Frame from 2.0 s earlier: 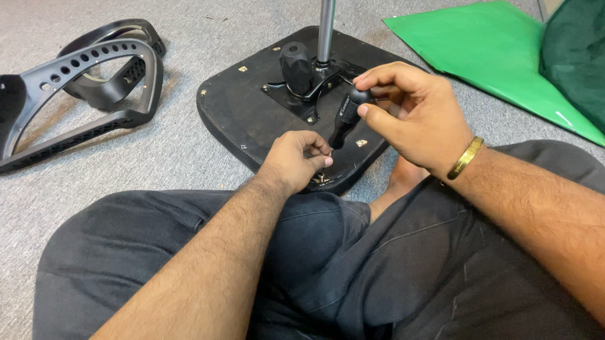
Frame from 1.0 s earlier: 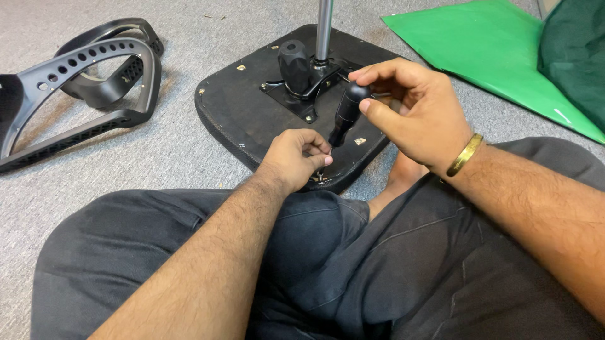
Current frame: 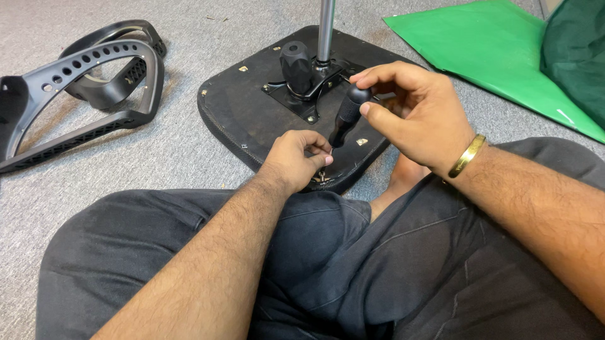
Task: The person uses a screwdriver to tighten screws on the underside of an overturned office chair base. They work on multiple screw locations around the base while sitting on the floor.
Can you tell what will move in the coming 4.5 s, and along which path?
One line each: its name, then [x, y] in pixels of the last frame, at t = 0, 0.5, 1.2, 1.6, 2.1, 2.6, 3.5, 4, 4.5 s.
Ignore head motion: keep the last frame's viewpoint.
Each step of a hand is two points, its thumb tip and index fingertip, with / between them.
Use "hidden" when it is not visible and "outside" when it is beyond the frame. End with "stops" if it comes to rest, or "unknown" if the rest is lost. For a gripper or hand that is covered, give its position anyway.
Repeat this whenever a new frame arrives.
black-handled screwdriver: [346, 116] [344, 116] [348, 116] [346, 117] [348, 116] [346, 117] [351, 113] [346, 116] [366, 111]
left hand: [330, 159]/[329, 154] [330, 161]/[328, 154] [333, 163]/[329, 156] [332, 163]/[327, 157] [325, 160]/[328, 155] [324, 160]/[329, 152] [328, 160]/[331, 154] [328, 160]/[329, 157] [319, 177]/[329, 165]
right hand: [365, 111]/[359, 85] [356, 115]/[357, 91] [358, 111]/[357, 82] [358, 112]/[354, 82] [365, 113]/[360, 89] [356, 116]/[352, 92] [366, 103]/[361, 76] [359, 118]/[359, 86] [387, 95]/[385, 68]

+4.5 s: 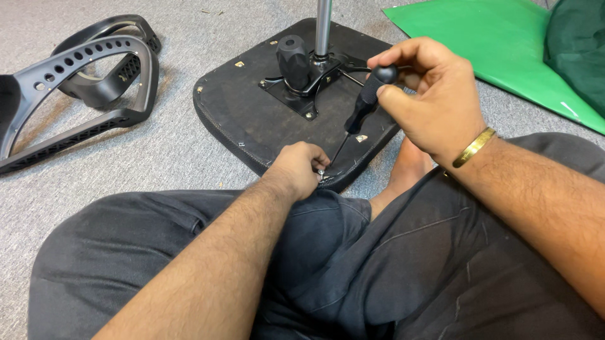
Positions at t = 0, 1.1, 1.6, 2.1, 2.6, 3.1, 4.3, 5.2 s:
black-handled screwdriver: [363, 108] [360, 118] [358, 115] [352, 112] [349, 116] [346, 117] stops
left hand: [317, 175]/[327, 163] [316, 176]/[331, 157] [305, 178]/[327, 153] [323, 156]/[333, 146] [324, 156]/[333, 150] [322, 157]/[331, 151] [324, 159]/[329, 149] [326, 162]/[329, 151]
right hand: [384, 91]/[382, 63] [370, 104]/[374, 78] [373, 99]/[377, 73] [372, 100]/[376, 75] [368, 105]/[370, 80] [355, 107]/[365, 77] [354, 105]/[357, 78] [361, 104]/[355, 75]

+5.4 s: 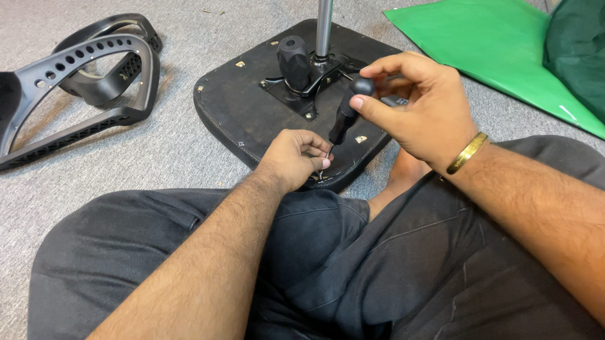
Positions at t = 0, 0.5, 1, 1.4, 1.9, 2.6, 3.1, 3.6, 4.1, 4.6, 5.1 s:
black-handled screwdriver: [346, 114] [348, 116] [337, 118] [380, 95] [368, 109] stops
left hand: [328, 162]/[330, 151] [326, 161]/[329, 150] [318, 155]/[320, 146] [309, 176]/[328, 170] [335, 165]/[313, 169] [323, 170]/[327, 161] [331, 168]/[319, 157] [334, 177]/[335, 154] [322, 167]/[326, 162] [325, 196]/[324, 186] [319, 206]/[337, 204]
right hand: [355, 105]/[361, 74] [357, 109]/[358, 79] [362, 114]/[354, 85] [394, 79]/[397, 56] [378, 91]/[382, 74] [379, 92]/[382, 76] [377, 93]/[382, 78] [378, 95]/[383, 79] [378, 96]/[383, 80] [377, 96]/[382, 79] [377, 89]/[381, 71]

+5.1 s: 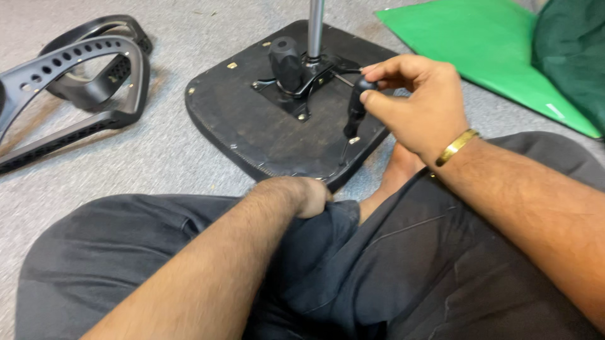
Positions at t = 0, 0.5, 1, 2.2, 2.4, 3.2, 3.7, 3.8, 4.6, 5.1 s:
black-handled screwdriver: [356, 111] [373, 114] [421, 92] [409, 96] [399, 100] stops
left hand: [310, 210]/[328, 208] [305, 207]/[317, 204] [300, 212]/[300, 211] [248, 164]/[239, 166] [254, 160]/[251, 177] [271, 148]/[254, 166] [280, 156]/[264, 171] [282, 156]/[263, 171] [281, 157]/[260, 172] [281, 157]/[256, 171]
right hand: [364, 95]/[367, 77] [375, 103]/[381, 82] [462, 61]/[461, 69] [415, 75]/[434, 69] [405, 84]/[424, 76] [399, 84]/[420, 77] [404, 80]/[426, 76] [404, 81]/[427, 77] [401, 81]/[425, 77] [396, 86]/[422, 80]

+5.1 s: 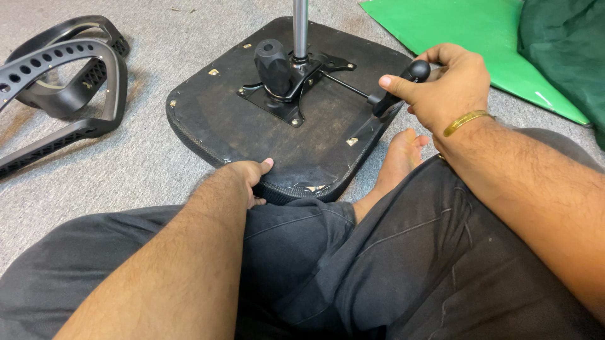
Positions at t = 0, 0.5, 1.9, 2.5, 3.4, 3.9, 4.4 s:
black-handled screwdriver: [392, 95] [386, 95] [379, 95] [379, 90] [369, 86] stops
left hand: [270, 161]/[246, 176] [272, 159]/[251, 174] [302, 124]/[286, 100] [368, 115]/[365, 100] [362, 110]/[363, 94] [363, 110]/[368, 94] [365, 112]/[368, 97]
right hand: [387, 82]/[415, 74] [377, 82]/[407, 69] [366, 81]/[393, 68] [366, 85]/[380, 51] [368, 73]/[382, 44] [372, 71]/[388, 44] [372, 69]/[387, 46]

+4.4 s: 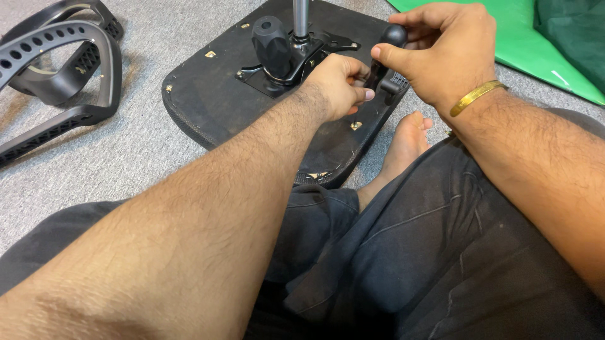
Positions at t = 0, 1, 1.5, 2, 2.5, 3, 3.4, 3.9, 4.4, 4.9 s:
left hand: [370, 96]/[373, 81] [372, 93]/[370, 74] [367, 91]/[370, 76] [370, 92]/[374, 78] [371, 91]/[376, 76] [374, 87]/[374, 65] [377, 91]/[369, 71] stops
right hand: [378, 47]/[394, 21] [381, 53]/[390, 23] [375, 58]/[396, 30] [380, 56]/[400, 31] [383, 51]/[402, 31] [381, 47]/[398, 24] [395, 48]/[388, 15] [396, 49]/[386, 19] [396, 46]/[386, 16] [391, 46]/[384, 20]

